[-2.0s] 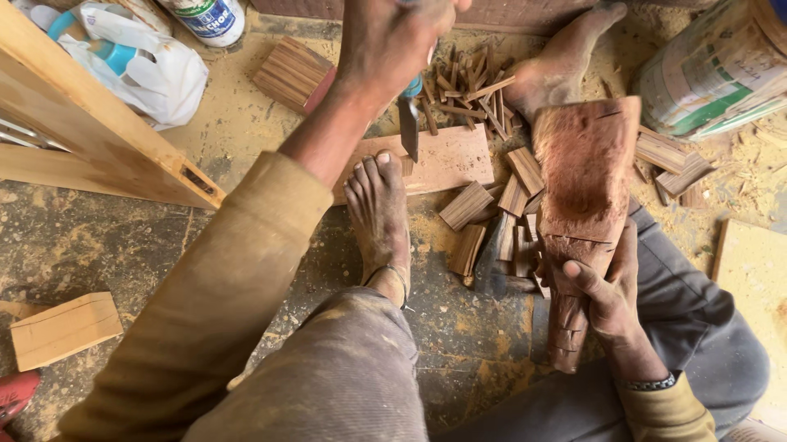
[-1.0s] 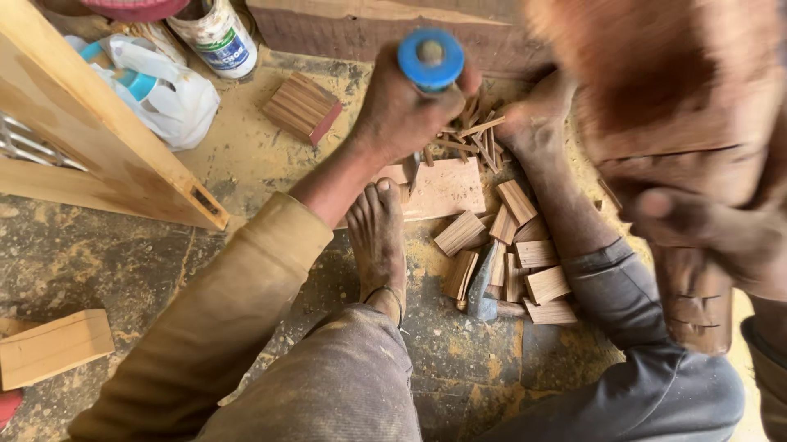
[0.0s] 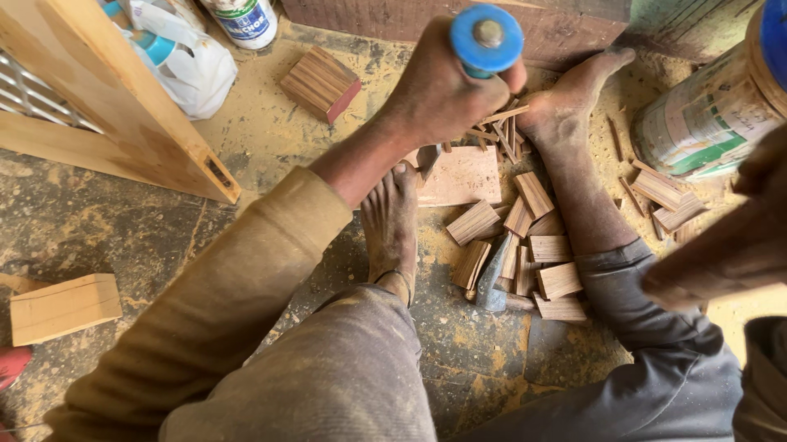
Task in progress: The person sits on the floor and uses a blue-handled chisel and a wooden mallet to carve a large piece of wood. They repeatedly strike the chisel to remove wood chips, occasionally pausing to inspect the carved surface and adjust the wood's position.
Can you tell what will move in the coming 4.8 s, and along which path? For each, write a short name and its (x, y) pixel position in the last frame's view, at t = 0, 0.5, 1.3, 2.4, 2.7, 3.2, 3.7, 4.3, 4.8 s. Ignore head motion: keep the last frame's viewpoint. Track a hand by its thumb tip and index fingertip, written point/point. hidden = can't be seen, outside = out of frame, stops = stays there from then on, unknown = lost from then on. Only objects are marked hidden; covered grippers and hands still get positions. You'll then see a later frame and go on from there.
blue-handled chisel: (476, 69) (442, 64) (454, 75) (329, 83) (260, 113) (328, 233) (323, 215) (335, 209) (395, 151)
wooden mallet: (732, 239) (682, 162) (667, 150) (449, 328) (452, 336) (489, 326) stops
left hand: (511, 68)/(503, 88) (486, 67)/(481, 77) (479, 81)/(484, 97) (434, 93)/(448, 104) (448, 152)/(450, 159) (397, 165)/(420, 178) (366, 172)/(385, 185) (375, 196)/(374, 204) (412, 173)/(406, 167)
right hand: (639, 216)/(674, 78) (634, 241)/(648, 153) (572, 255)/(587, 131) (535, 281)/(544, 247) (510, 268)/(513, 241) (412, 179)/(398, 175) (418, 195)/(421, 164) (404, 192)/(402, 176) (423, 190)/(424, 172)

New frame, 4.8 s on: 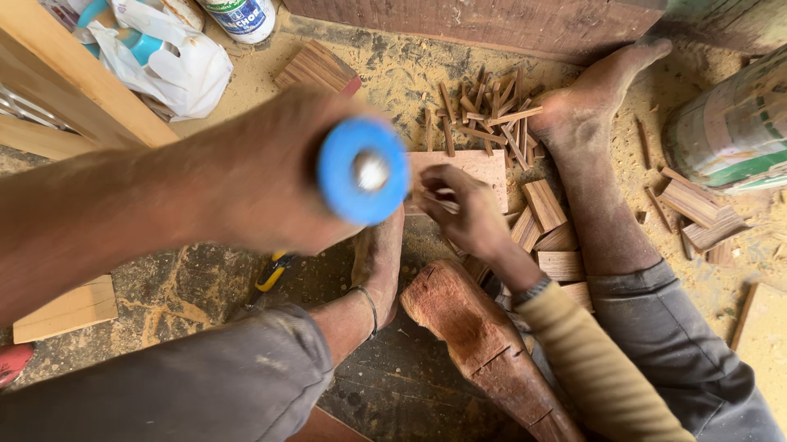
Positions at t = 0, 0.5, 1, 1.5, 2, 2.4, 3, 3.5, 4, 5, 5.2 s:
blue-handled chisel: (363, 171) (426, 83) (462, 102) (461, 101) (479, 104) (453, 122) (461, 135) (403, 88) (452, 96) (381, 96) (336, 103)
wooden mallet: (486, 347) (484, 355) (519, 351) (580, 342) (766, 390) (624, 187) (756, 204) (637, 258) outside (580, 278) (504, 359)
left hand: (381, 195)/(376, 188) (469, 94)/(475, 106) (478, 114)/(502, 115) (475, 118)/(501, 108) (494, 119)/(498, 128) (486, 132)/(485, 129) (489, 142)/(489, 150) (446, 101)/(461, 105) (481, 110)/(492, 130) (421, 109)/(447, 103) (389, 120)/(417, 120)
right hand: (420, 198)/(422, 179) (521, 336)/(526, 302) (534, 404)/(555, 337) (548, 435)/(574, 360) (641, 62)/(605, 11) (667, 176)/(673, 121) (679, 334)/(696, 242) (588, 357)/(757, 243) (641, 191)/(697, 114) (567, 372)/(650, 256) (550, 300)/(602, 230)

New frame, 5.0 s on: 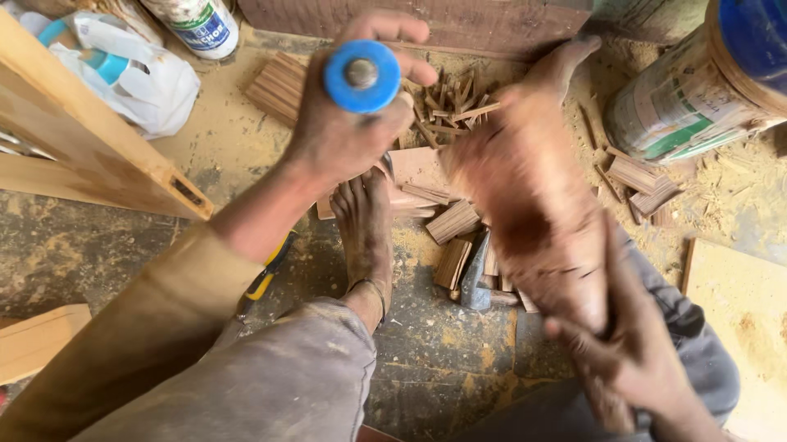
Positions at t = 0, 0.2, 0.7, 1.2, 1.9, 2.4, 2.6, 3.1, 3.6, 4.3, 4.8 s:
blue-handled chisel: (364, 86) (325, 93) (304, 160) (288, 214) (282, 209) (306, 188) (332, 186) (325, 169) (335, 166) (362, 159) (367, 147)
wooden mallet: (553, 239) (492, 328) (471, 358) stops
thin split wood strip: (425, 193) (425, 193) (425, 193) (425, 193) (425, 193) (419, 183) (428, 174) (434, 180) (415, 182) hidden hidden
small split wood piece: (413, 212) (413, 212) (413, 212) (421, 188) (468, 171) (477, 140) stops
left hand: (401, 97)/(425, 88) (374, 107)/(400, 104) (376, 157)/(378, 178) (286, 250)/(307, 227) (279, 245)/(293, 216) (283, 233)/(297, 199) (299, 212)/(312, 179) (352, 184)/(366, 149) (326, 178)/(344, 145) (348, 147)/(367, 121) (353, 138)/(377, 115)
right hand: (552, 318)/(609, 207) (529, 266)/(566, 197) (457, 206)/(467, 167) (426, 188)/(416, 178) (474, 173)/(468, 151) (434, 194)/(430, 179) (440, 195)/(431, 197) (434, 198)/(435, 145) (425, 190)/(425, 178) (387, 191)/(399, 186) (381, 183)/(388, 181)

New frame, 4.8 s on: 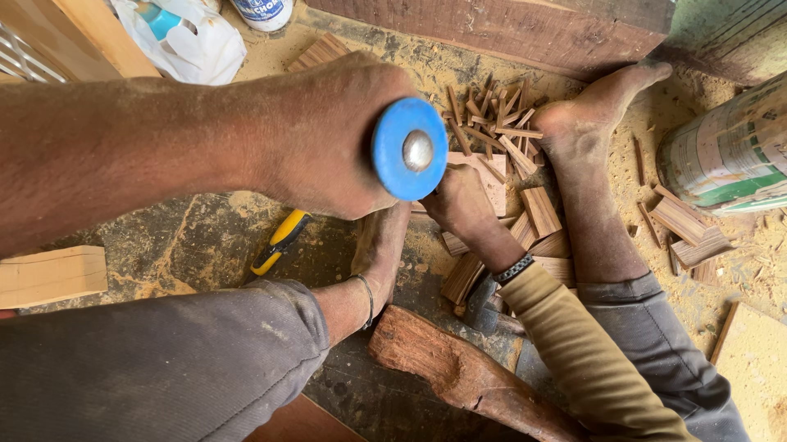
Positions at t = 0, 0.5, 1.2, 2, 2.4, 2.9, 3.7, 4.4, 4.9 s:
blue-handled chisel: (409, 150) (425, 48) (503, 95) (497, 94) (511, 86) (448, 55) (389, 110) (330, 201) (275, 130)
wooden mallet: (470, 374) (470, 374) (483, 373) (518, 385) outside (735, 218) (459, 390) (501, 369) (501, 369)
left hand: (396, 137)/(426, 117) (429, 108)/(463, 99) (509, 112)/(529, 114) (505, 110)/(526, 113) (514, 114)/(533, 115) (485, 106)/(508, 47) (386, 190)/(399, 139) (332, 264)/(374, 200) (442, 159)/(404, 157)
right hand: (414, 183)/(421, 182) (546, 106)/(628, 74) (576, 66)/(666, 35) (591, 70)/(664, 32) (606, 54)/(638, 22) (685, 317)/(772, 204) (555, 216)/(579, 173) (416, 190)/(414, 187) (565, 160)/(569, 139)

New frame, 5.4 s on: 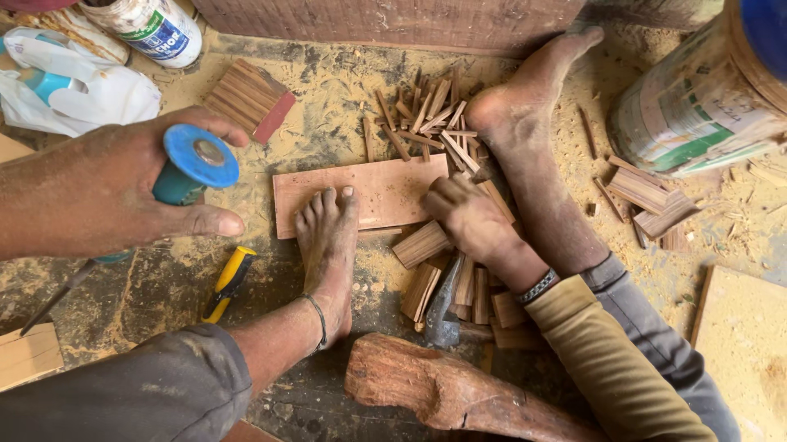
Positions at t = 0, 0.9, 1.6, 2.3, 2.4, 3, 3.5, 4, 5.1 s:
blue-handled chisel: (176, 187) (164, 180) (178, 183) (183, 189) (175, 189) (172, 191) (193, 176) (198, 189) (194, 180)
small striped wood block: (421, 244) (421, 244) (421, 244) (421, 244) (421, 244) (421, 244) (424, 239) (421, 237) (391, 276)
left hand: (349, 206)/(350, 203) (331, 190)/(346, 198) (353, 215)/(341, 180) (352, 194)/(356, 200) (353, 196)/(359, 208) (355, 202)/(354, 201) (349, 215)/(350, 187) (349, 200)/(355, 206) (351, 206)/(348, 185)
right hand: (444, 217)/(438, 205) (395, 254)/(391, 237) (479, 155)/(485, 130) (588, 132)/(592, 112) (596, 133)/(604, 114) (480, 207)/(496, 195) (436, 237)/(450, 224) (448, 225)/(458, 218) (404, 275)/(409, 267)

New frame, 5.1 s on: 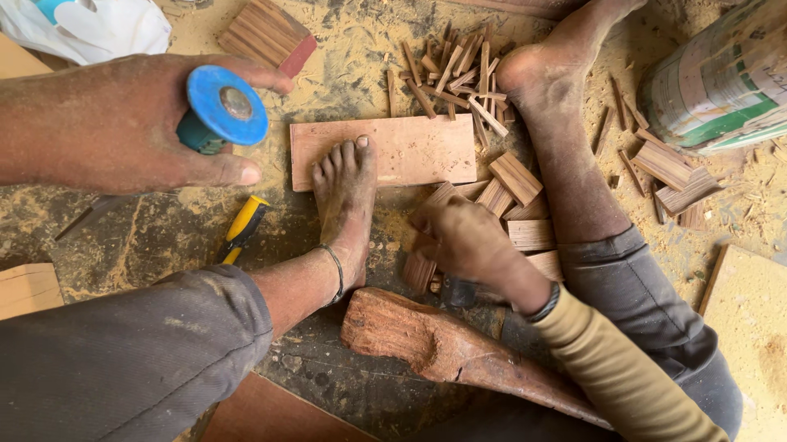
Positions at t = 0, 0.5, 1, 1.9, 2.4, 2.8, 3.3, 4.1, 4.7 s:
blue-handled chisel: (203, 130) (204, 140) (204, 141) (202, 143) (211, 149) (360, 220) (415, 233) (376, 135) (312, 191)
small striped wood block: (421, 264) (410, 214) (417, 171) (468, 190) (474, 191) (443, 227) (457, 250) (528, 244) (533, 244)
left hand: (364, 169)/(361, 147) (364, 176)/(362, 162) (361, 179)/(353, 139) (376, 226)/(355, 146) (378, 192)/(343, 143) (390, 283)/(358, 255) (423, 260)/(413, 255) (414, 196)/(395, 204) (342, 259)/(327, 189)
right hand: (415, 241)/(419, 234) (432, 219)/(428, 204) (444, 201)/(438, 165) (459, 170)/(461, 140) (456, 177)/(457, 156) (453, 211)/(442, 172) (468, 219)/(462, 183) (530, 208)/(523, 190) (550, 219)/(534, 200)

